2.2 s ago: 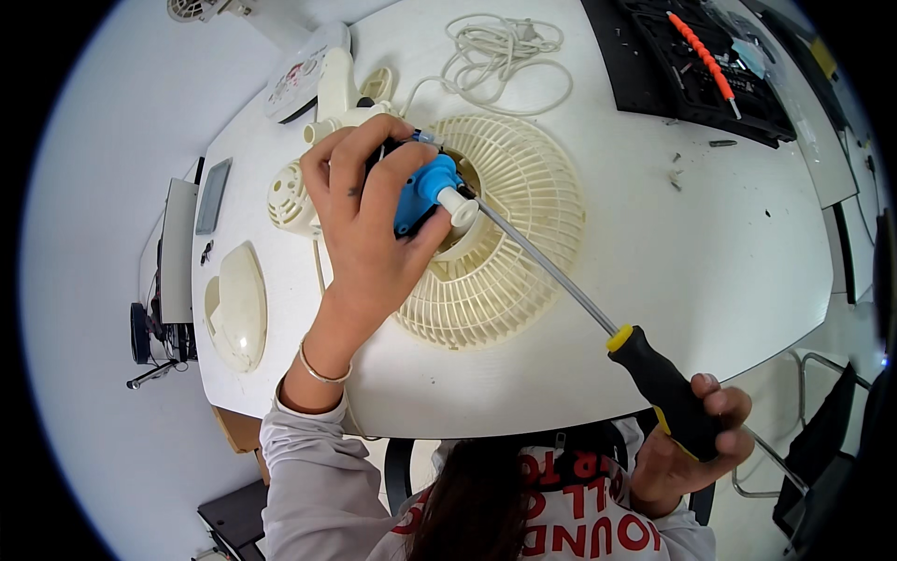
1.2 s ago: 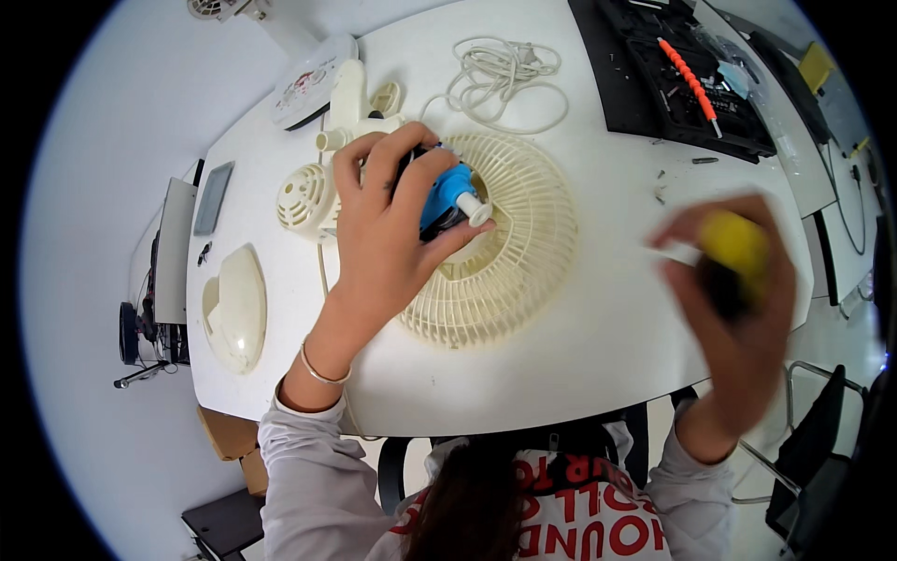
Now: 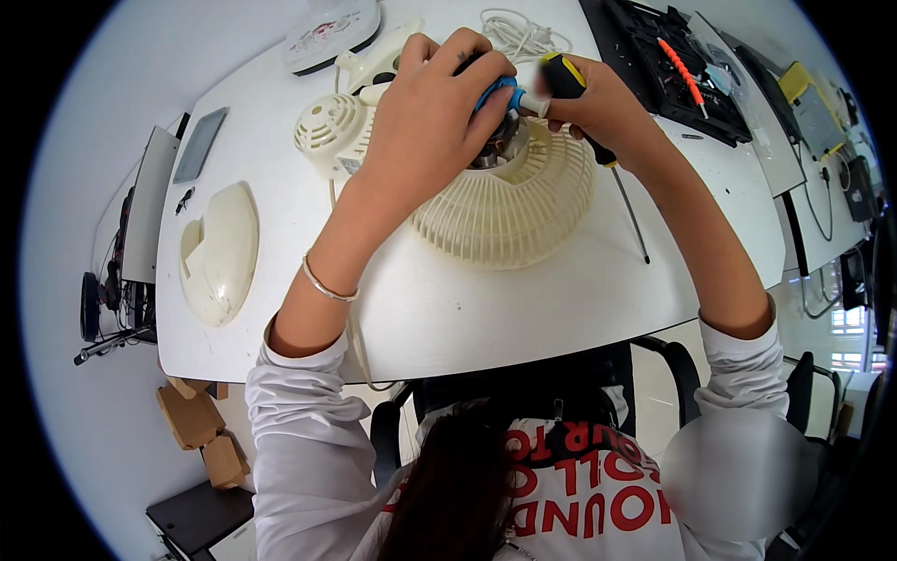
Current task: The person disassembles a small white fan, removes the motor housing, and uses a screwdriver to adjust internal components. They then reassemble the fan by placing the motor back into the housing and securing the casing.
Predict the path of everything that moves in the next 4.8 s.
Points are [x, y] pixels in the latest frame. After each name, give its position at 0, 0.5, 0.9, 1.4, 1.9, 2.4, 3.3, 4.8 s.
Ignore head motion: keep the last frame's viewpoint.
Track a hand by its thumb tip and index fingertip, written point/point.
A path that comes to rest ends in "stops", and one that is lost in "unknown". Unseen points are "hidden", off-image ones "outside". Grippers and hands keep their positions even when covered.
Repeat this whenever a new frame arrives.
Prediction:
black and yellow screwdriver: [594, 137] [596, 139] [594, 138] [596, 142] [606, 150] [611, 155] [556, 94] [665, 95]
right hand: [534, 109]/[536, 91] [527, 115]/[537, 97] [526, 112]/[534, 89] [531, 114]/[535, 96] [541, 116]/[542, 101] [547, 122]/[547, 109] [513, 120]/[529, 92] [650, 104]/[655, 80]

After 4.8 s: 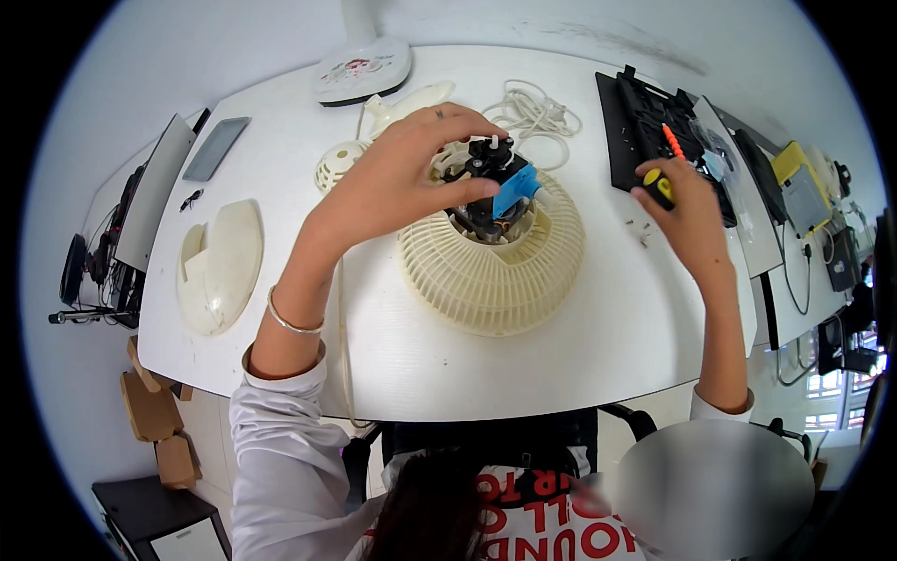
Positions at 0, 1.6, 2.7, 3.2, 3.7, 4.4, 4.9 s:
black and yellow screwdriver: [659, 187] [717, 94] [699, 75] [669, 58] [652, 48] [641, 46] [626, 43]
fan motor with white grille: [492, 233] [499, 256] stops
left hand: [488, 188]/[504, 137] [546, 215]/[554, 193] [547, 214]/[556, 195] [546, 210]/[554, 193] [554, 212]/[559, 193] [546, 211]/[548, 192] [546, 212]/[549, 192]

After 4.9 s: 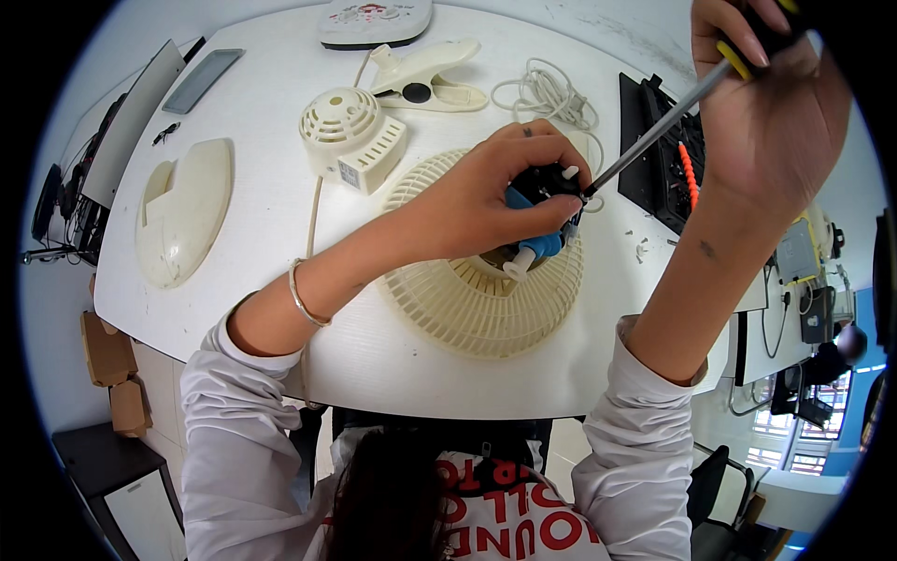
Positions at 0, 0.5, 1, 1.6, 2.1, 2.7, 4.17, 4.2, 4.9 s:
black and yellow screwdriver: [725, 69] [730, 71] [723, 64] [707, 71] [809, 180] [800, 156] [775, 135] [778, 136] [777, 144]
fan motor with white grille: [499, 250] [501, 250] [500, 249] [500, 249] [498, 247] [511, 245] stops

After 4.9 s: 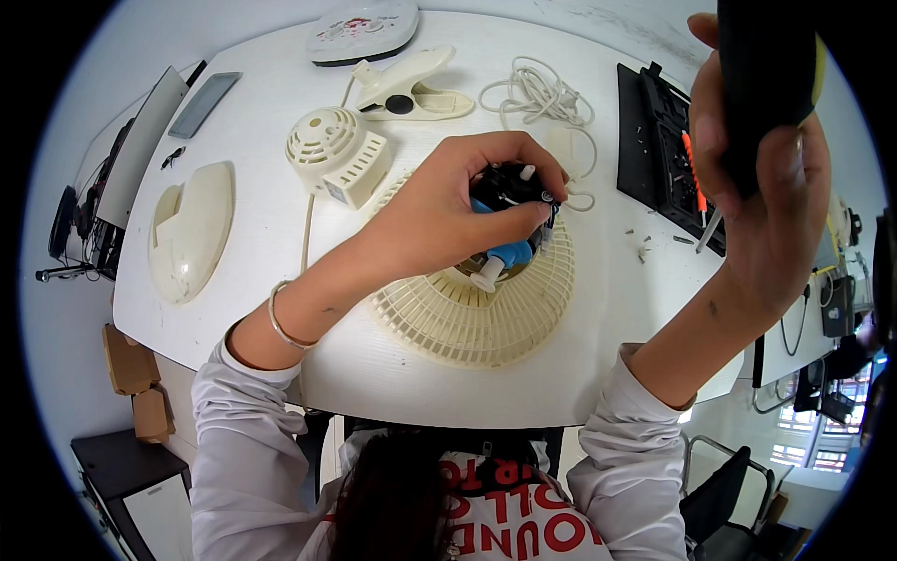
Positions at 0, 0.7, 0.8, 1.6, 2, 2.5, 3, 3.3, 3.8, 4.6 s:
black and yellow screwdriver: [757, 112] [722, 105] [681, 97] [585, 122] [608, 93] [657, 171] [647, 192] [683, 137] [752, 72] [762, 154]
fan motor with white grille: [481, 257] [482, 256] [481, 256] [482, 257] [482, 257] [479, 256] [473, 257] [476, 258] [475, 261] [474, 291]
left hand: [541, 223]/[551, 196] [548, 210]/[551, 196] [548, 208]/[549, 192] [526, 142]/[542, 135] [524, 125]/[556, 111] [500, 192]/[513, 155] [488, 175]/[498, 159] [496, 180]/[504, 160] [501, 191]/[508, 170] [497, 246]/[511, 216]
right hand: [802, 164]/[688, 34] [742, 154]/[669, 50] [681, 157]/[644, 54] [550, 169]/[561, 123] [585, 122]/[590, 88] [644, 190]/[647, 172] [633, 218]/[636, 204] [663, 148]/[683, 128] [817, 113]/[807, 92] [844, 156]/[834, 96]

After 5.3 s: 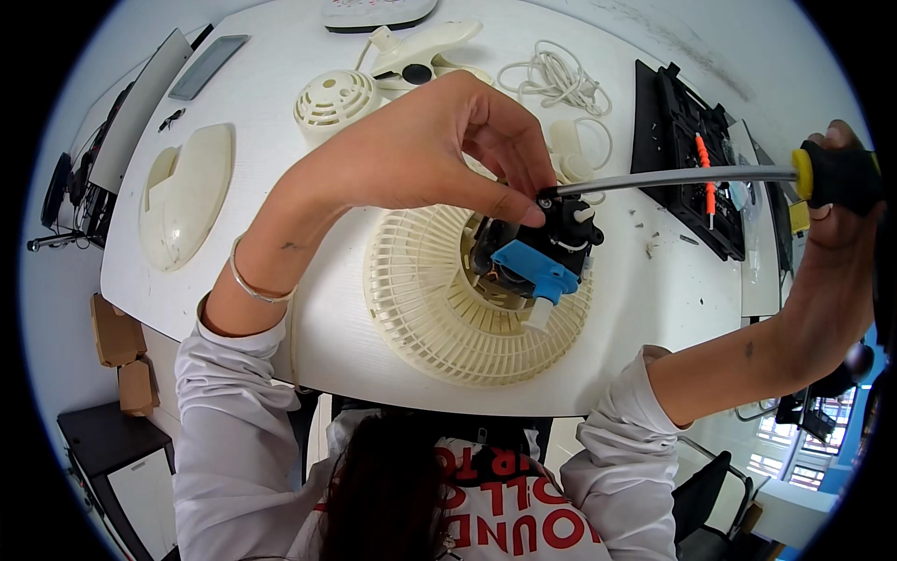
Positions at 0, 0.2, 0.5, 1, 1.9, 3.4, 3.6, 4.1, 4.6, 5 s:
black and yellow screwdriver: [788, 174] [791, 177] [792, 178] [796, 186] [799, 183] [750, 93] [753, 101] [766, 103] [766, 94] [765, 87]

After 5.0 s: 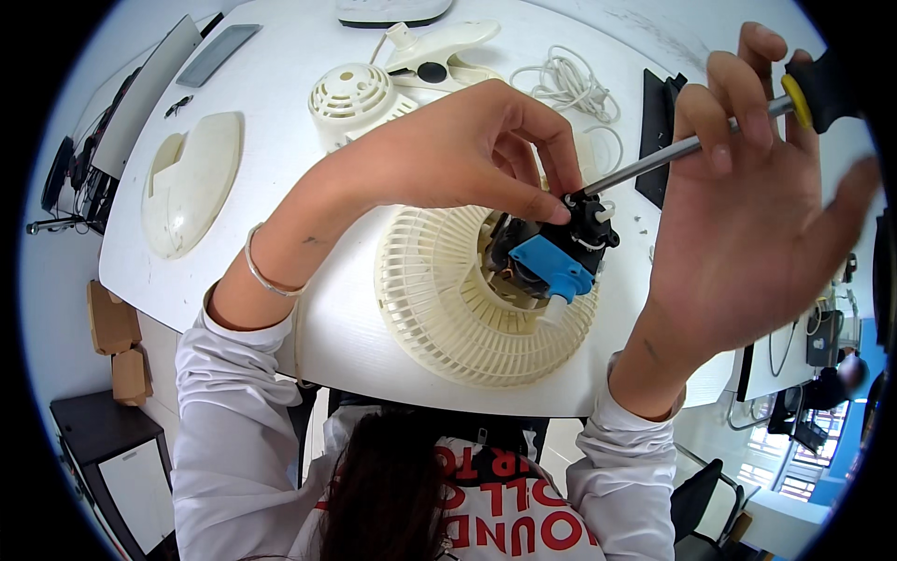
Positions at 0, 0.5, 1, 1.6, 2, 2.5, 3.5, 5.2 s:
black and yellow screwdriver: [776, 108] [773, 129] [776, 120] [757, 85] [765, 90] [766, 93] [774, 114] [829, 211]
left hand: [549, 226]/[556, 201] [543, 222]/[552, 195] [540, 211]/[549, 188] [540, 208]/[547, 187] [540, 211]/[548, 189] [536, 209]/[543, 188] [540, 211]/[544, 188] [570, 196]/[578, 177]
right hand: [852, 175]/[798, 64] [842, 141]/[776, 25] [837, 141]/[781, 25] unknown

